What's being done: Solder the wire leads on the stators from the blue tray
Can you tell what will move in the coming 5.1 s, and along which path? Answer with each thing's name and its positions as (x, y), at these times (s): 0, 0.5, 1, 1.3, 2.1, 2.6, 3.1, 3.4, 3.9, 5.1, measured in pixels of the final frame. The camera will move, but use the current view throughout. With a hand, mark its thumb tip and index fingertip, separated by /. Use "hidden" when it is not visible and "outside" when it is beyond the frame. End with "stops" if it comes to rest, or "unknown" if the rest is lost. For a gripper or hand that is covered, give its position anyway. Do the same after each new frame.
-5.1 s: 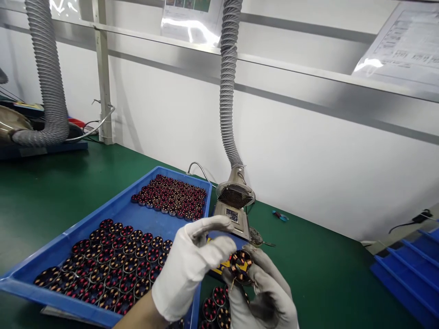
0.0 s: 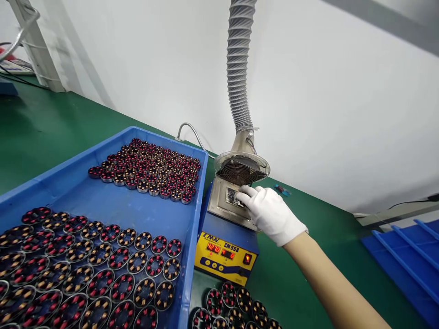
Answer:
copper-wound stator: (244, 196) (284, 186) (258, 248) (222, 235) (185, 205) stops
right hand: (252, 204)/(237, 197) (267, 190)/(271, 178) (267, 267)/(251, 244) unknown

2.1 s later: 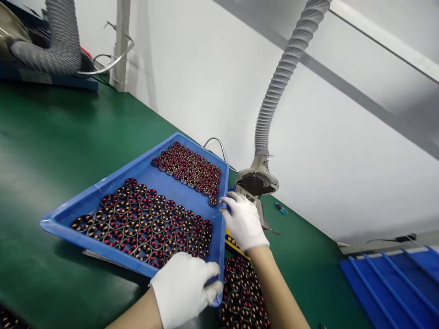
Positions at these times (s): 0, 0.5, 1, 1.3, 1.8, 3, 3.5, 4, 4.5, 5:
red-wound stator: hidden (226, 291) (381, 309) (351, 291) (337, 287) (336, 287) (310, 270) (320, 270) (303, 267) (307, 263)
left hand: (219, 280)/(213, 280) (221, 279)/(216, 275) (384, 327)/(405, 294) (333, 282)/(358, 279) (333, 285)/(336, 274) (360, 294)/(354, 276) (301, 246)/(313, 252) (306, 276)/(325, 252) (312, 245)/(309, 243) (319, 271)/(332, 261)
right hand: (222, 208)/(219, 201) (217, 301)/(217, 294) (415, 320)/(353, 255) (397, 313)/(338, 256) (400, 323)/(344, 269) (337, 284)/(316, 254) (323, 275)/(300, 248) (349, 280)/(312, 255) (327, 279)/(298, 248) (324, 278)/(298, 244)

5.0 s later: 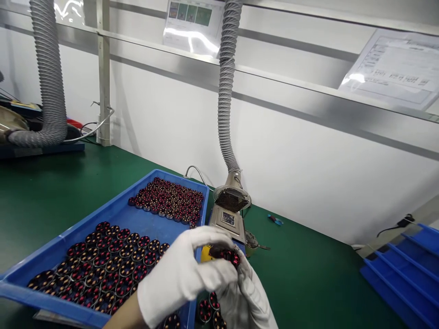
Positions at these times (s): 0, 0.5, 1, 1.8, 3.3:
red-wound stator: (226, 259) (240, 268) (236, 270) (237, 272) (223, 270)
left hand: (227, 261)/(237, 249) (232, 287)/(248, 255) (217, 243)/(224, 240) (219, 271)/(238, 280) (218, 252)/(222, 234)
right hand: (239, 270)/(232, 245) (255, 261)/(235, 255) (253, 266)/(229, 252) (250, 272)/(238, 250) (228, 277)/(231, 276)

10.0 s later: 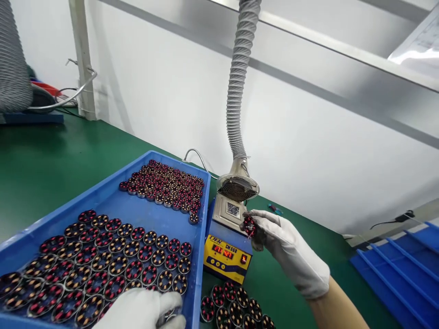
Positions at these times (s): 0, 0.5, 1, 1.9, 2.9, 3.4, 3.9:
red-wound stator: (250, 226) (160, 219) (167, 218) hidden hidden hidden hidden
handful of stators: hidden hidden hidden (170, 254) hidden hidden outside
right hand: (255, 216)/(246, 215) (154, 213)/(160, 207) (162, 217)/(168, 213) (164, 254)/(171, 249) unknown

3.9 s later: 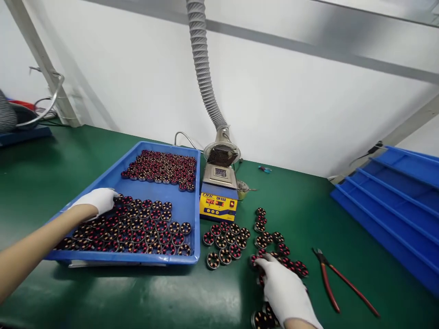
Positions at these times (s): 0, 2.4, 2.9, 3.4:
handful of stators: (114, 202) hidden (223, 258) (211, 249)
right hand: (271, 273)/(252, 260) (299, 258)/(300, 246) (315, 258)/(306, 255) unknown

